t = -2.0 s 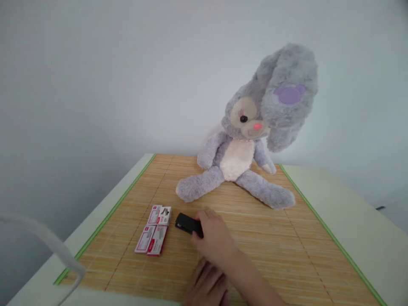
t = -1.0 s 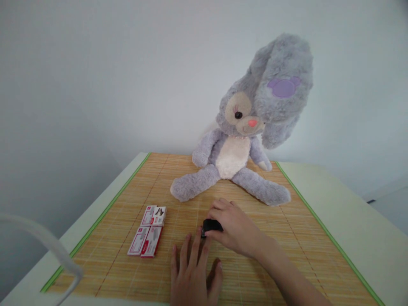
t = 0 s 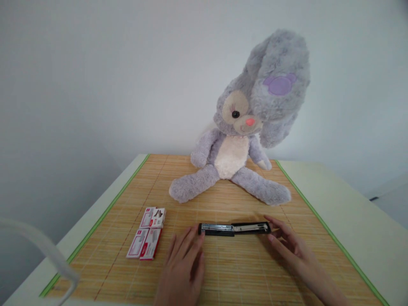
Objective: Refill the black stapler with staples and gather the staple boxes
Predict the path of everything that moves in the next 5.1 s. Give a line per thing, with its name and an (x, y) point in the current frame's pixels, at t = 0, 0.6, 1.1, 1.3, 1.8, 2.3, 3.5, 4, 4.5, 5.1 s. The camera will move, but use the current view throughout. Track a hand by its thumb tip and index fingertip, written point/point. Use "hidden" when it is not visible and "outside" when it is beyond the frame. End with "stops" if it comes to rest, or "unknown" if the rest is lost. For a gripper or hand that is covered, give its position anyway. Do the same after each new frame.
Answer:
red and white staple box with gray picture: (150, 243) (166, 248) (225, 264) (228, 263) (226, 263) (223, 261) (230, 259) (225, 262) stops
silver strip of staples: hidden hidden hidden hidden hidden hidden hidden hidden (223, 258) (219, 237)
left hand: (195, 253)/(204, 234) (167, 266)/(173, 252) (218, 276)/(225, 260) (221, 277)/(228, 258) (208, 275)/(213, 255) (208, 272)/(210, 254) (208, 272)/(210, 253) (213, 275)/(216, 254) (206, 255)/(203, 238) (207, 246)/(209, 232)
right hand: (272, 234)/(266, 217) (261, 253)/(252, 243) (237, 260)/(233, 267) (242, 257)/(240, 269) (240, 277)/(229, 257) (224, 266)/(221, 265) (243, 271)/(237, 251) (233, 274)/(226, 260) (226, 266)/(217, 259) (225, 241)/(219, 238)

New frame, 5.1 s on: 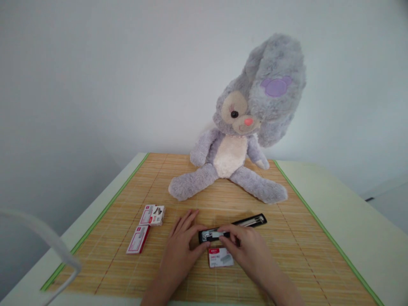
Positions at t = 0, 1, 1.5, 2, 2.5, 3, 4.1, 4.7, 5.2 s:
black stapler: (232, 229) (235, 232) (236, 233) (238, 233) (235, 235) (218, 234) (242, 225) (241, 238) (231, 241)
red and white staple box with gray picture: (221, 258) (221, 258) (221, 258) (221, 258) (221, 258) (221, 258) (227, 257) (208, 253) (217, 248)
left hand: (206, 243)/(208, 230) (209, 247)/(211, 233) (208, 247)/(210, 233) (208, 246)/(211, 233) (207, 246)/(211, 232) (208, 246)/(211, 231) (225, 267)/(233, 245) (210, 273)/(207, 235) (218, 265)/(220, 234)
right hand: (223, 238)/(217, 235) (227, 240)/(224, 234) (221, 250)/(216, 241) (271, 231)/(269, 213) (251, 231)/(250, 223) (221, 238)/(219, 236) (242, 234)/(242, 222) (242, 261)/(239, 234) (238, 268)/(232, 254)

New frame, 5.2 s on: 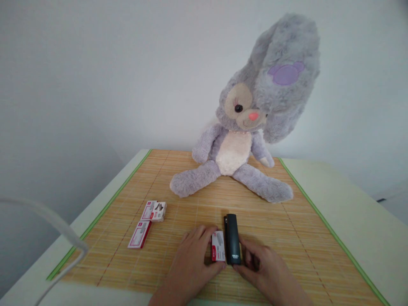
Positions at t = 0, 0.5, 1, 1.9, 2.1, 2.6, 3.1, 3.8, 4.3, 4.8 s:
white staple box with pink border: (149, 210) (149, 210) (149, 210) (198, 236) (212, 243) (219, 247) (220, 247) (220, 247) hidden hidden
white staple box with pink border: (139, 234) (139, 234) (139, 234) (139, 234) (139, 234) (139, 234) (139, 234) (206, 241) (217, 246) (219, 246)
left hand: (219, 263)/(221, 232) (218, 264)/(224, 236) (163, 233)/(158, 225) (198, 247)/(190, 224) (211, 256)/(206, 230) (223, 263)/(216, 237) (177, 245)/(164, 227) (206, 255)/(200, 241) (220, 258)/(212, 242) (217, 256)/(215, 242)
right hand: (239, 266)/(233, 253) (236, 264)/(229, 241) (236, 264)/(231, 238) stops

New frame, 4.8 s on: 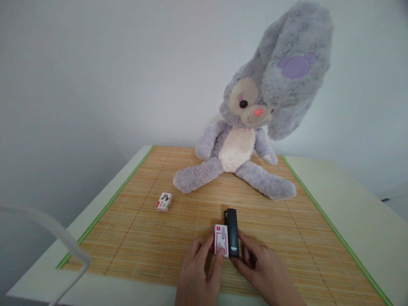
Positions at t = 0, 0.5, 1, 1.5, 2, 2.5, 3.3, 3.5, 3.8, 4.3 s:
black stapler: (232, 232) (232, 232) (230, 232) (229, 231) (229, 231) (262, 232) (303, 232) stops
white staple box with pink border: (221, 241) (219, 239) (219, 239) (219, 239) (218, 236) (253, 238) (295, 239) stops
small white box with black picture: (164, 201) (165, 201) (212, 211) (219, 213) (218, 213) (247, 215) (283, 215) stops
left hand: (219, 250)/(217, 237) (159, 202)/(158, 201) (209, 211)/(209, 208) (214, 213)/(216, 213) (222, 235)/(212, 214) (258, 244)/(240, 217) (304, 252)/(275, 215) (283, 237)/(276, 212) (281, 242)/(281, 218) (257, 235)/(262, 219)
right hand: (237, 258)/(233, 231) (233, 261)/(237, 225) (226, 257)/(231, 228) (226, 255)/(229, 231) (228, 257)/(227, 228) (264, 258)/(256, 235) (304, 258)/(294, 242) (301, 255)/(293, 242) (301, 256)/(293, 243) (318, 262)/(311, 229)

